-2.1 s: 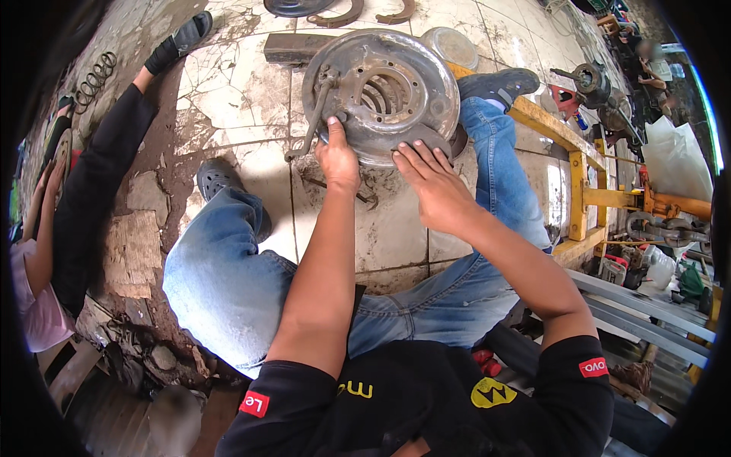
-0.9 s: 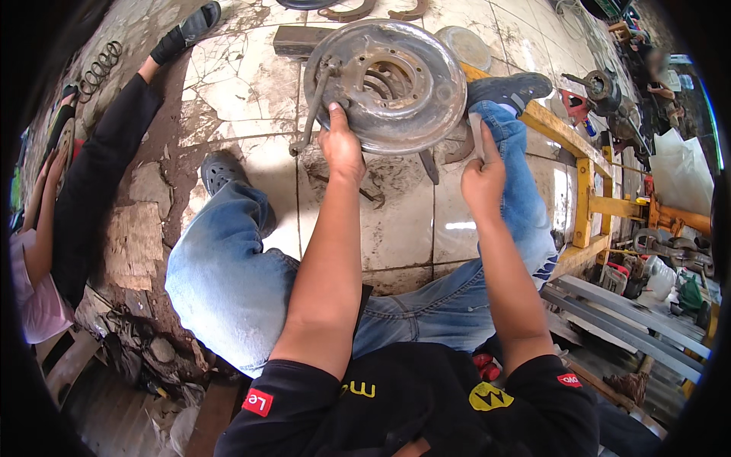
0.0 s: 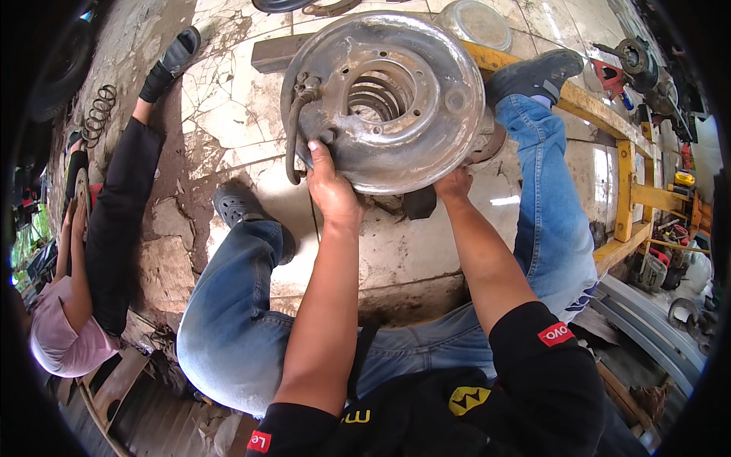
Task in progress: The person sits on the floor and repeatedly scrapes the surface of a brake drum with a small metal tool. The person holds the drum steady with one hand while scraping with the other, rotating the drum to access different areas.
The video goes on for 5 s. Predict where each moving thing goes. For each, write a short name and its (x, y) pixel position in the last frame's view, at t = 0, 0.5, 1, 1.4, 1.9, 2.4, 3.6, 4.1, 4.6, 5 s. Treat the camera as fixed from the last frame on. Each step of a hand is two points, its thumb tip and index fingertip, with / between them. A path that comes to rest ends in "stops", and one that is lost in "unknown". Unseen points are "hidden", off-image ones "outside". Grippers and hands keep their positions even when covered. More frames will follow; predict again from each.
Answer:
round metal brake backing plate: (383, 102) (388, 90) (386, 93) (385, 91) (388, 87) stops
wire brush with wooden handle: (470, 165) (489, 141) (326, 227) (397, 199) (413, 198) (499, 114) (502, 93) (451, 124) (410, 182) (440, 161)
left hand: (308, 142)/(328, 126) (312, 127)/(337, 110) (313, 123)/(340, 99) (306, 121)/(338, 101) (312, 119)/(337, 106) (315, 117)/(339, 108) (313, 119)/(337, 111) (311, 118)/(335, 107) (318, 116)/(341, 110) (321, 118)/(343, 113)
right hand: (437, 173)/(450, 155) (482, 140)/(488, 133) (440, 194)/(423, 155) (482, 187)/(472, 143) (493, 192)/(477, 157) (526, 142)/(521, 104) (520, 127)/(508, 88) (502, 144)/(488, 103) (488, 177)/(469, 136) (506, 168)/(490, 131)

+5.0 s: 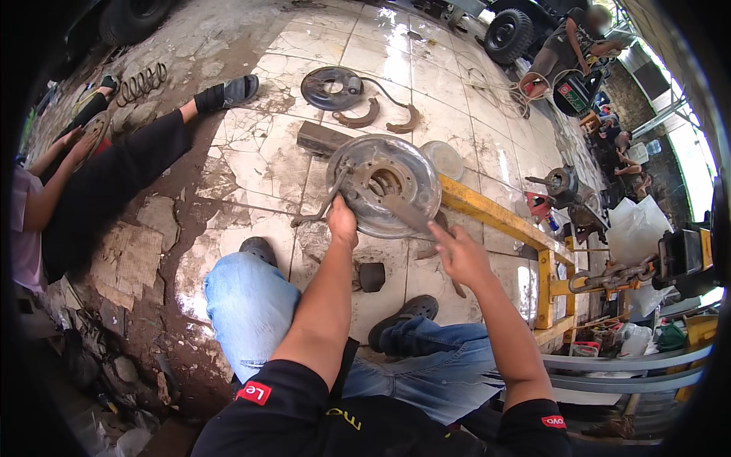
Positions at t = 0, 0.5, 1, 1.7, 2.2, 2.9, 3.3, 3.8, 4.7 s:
dark piece of sandpaper: (371, 276) (371, 276) (371, 276) (371, 276) (371, 276) (398, 258) (464, 211) (429, 201) (426, 213)
wire brush with wooden handle: (413, 218) (464, 192) (419, 211) (431, 243) (419, 252) (419, 252) (419, 252) (419, 252) hidden
right hand: (447, 241)/(440, 216) (463, 224)/(462, 200) (448, 228)/(442, 204) (413, 244)/(414, 248) (384, 268)/(390, 246) (402, 258)/(408, 245) (470, 222)/(466, 210) (439, 217)/(428, 202) (409, 243)/(399, 219)

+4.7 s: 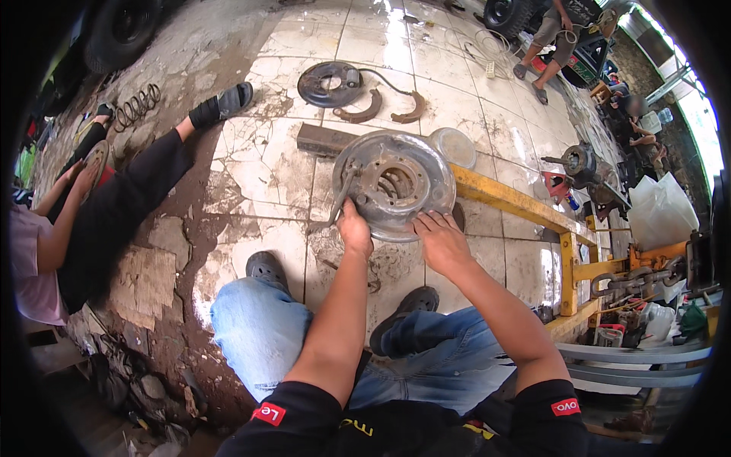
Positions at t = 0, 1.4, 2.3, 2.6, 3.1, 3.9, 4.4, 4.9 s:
dark piece of sandpaper: (432, 217) (412, 226) (425, 221) (426, 223) (425, 223) (413, 236) (418, 235) (418, 231)
right hand: (420, 245)/(407, 220) (413, 254)/(417, 220) (408, 256)/(417, 224) (406, 257)/(418, 227) (404, 262)/(412, 229) (405, 262)/(404, 231) stops

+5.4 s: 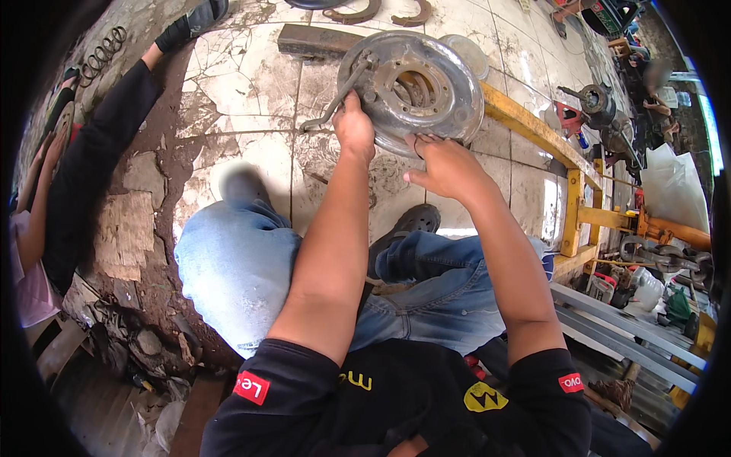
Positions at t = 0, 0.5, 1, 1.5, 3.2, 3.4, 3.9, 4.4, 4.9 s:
dark piece of sandpaper: (423, 144) (424, 146) (431, 163) (426, 152) (431, 161) (426, 153) (429, 153) (418, 154) (404, 150)
left hand: (347, 87)/(356, 95) (347, 86)/(357, 93) (349, 86)/(355, 96) (350, 86)/(356, 96) (354, 81)/(344, 95) (354, 80)/(347, 91) (353, 80)/(341, 94) (336, 82)/(322, 99) (350, 74)/(334, 91)
right hand: (411, 179)/(413, 140) (413, 177)/(413, 138) (416, 182)/(418, 139) (409, 186)/(418, 138) (408, 181)/(411, 144) (408, 176)/(413, 142) (416, 175)/(416, 151) (408, 178)/(406, 146) (394, 177)/(399, 137)

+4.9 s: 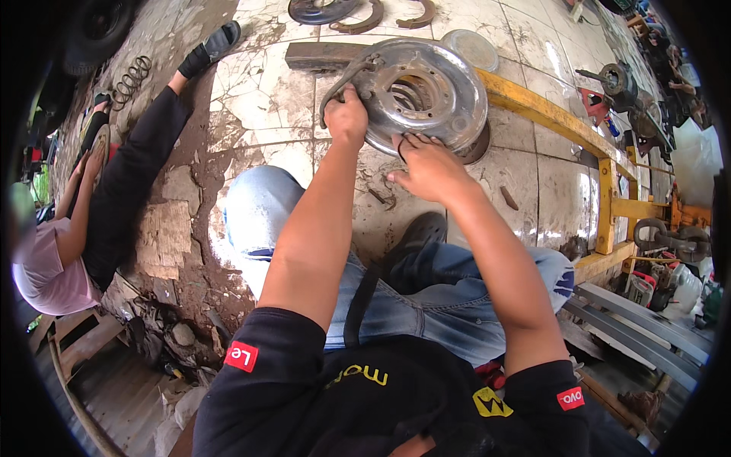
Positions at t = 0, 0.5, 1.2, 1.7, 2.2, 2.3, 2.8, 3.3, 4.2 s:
dark piece of sandpaper: (403, 147) (416, 157) (416, 151) (416, 159) (412, 161) (412, 158) (417, 163) (466, 121) (439, 138)
right hand: (395, 174)/(398, 135) (405, 176)/(408, 142) (406, 173)/(413, 139) (405, 178)/(409, 144) (401, 180)/(408, 143) (399, 177)/(407, 141) (404, 177)/(415, 138) (458, 148)/(450, 122) (416, 174)/(426, 137)

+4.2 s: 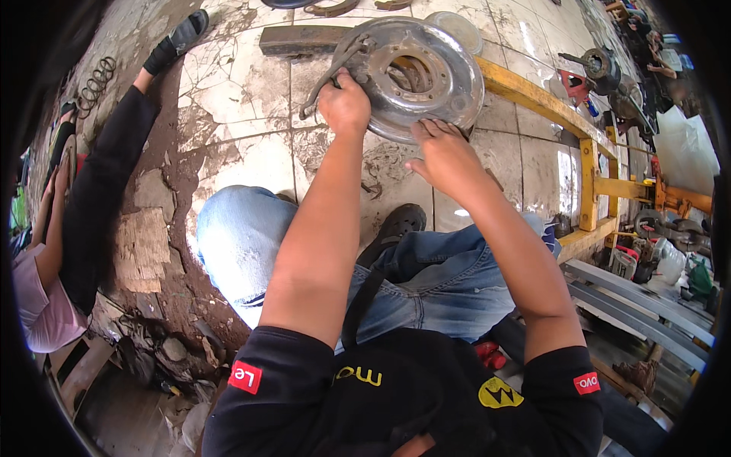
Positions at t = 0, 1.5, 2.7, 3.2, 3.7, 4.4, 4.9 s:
dark piece of sandpaper: (434, 127) (411, 149) (416, 148) (430, 160) (416, 153) (419, 149) (415, 159)
right hand: (410, 165)/(419, 126) (396, 174)/(411, 132) (424, 173)/(413, 123) (435, 180)/(429, 133) (420, 179)/(415, 129) (415, 165)/(417, 124) (414, 172)/(418, 129)

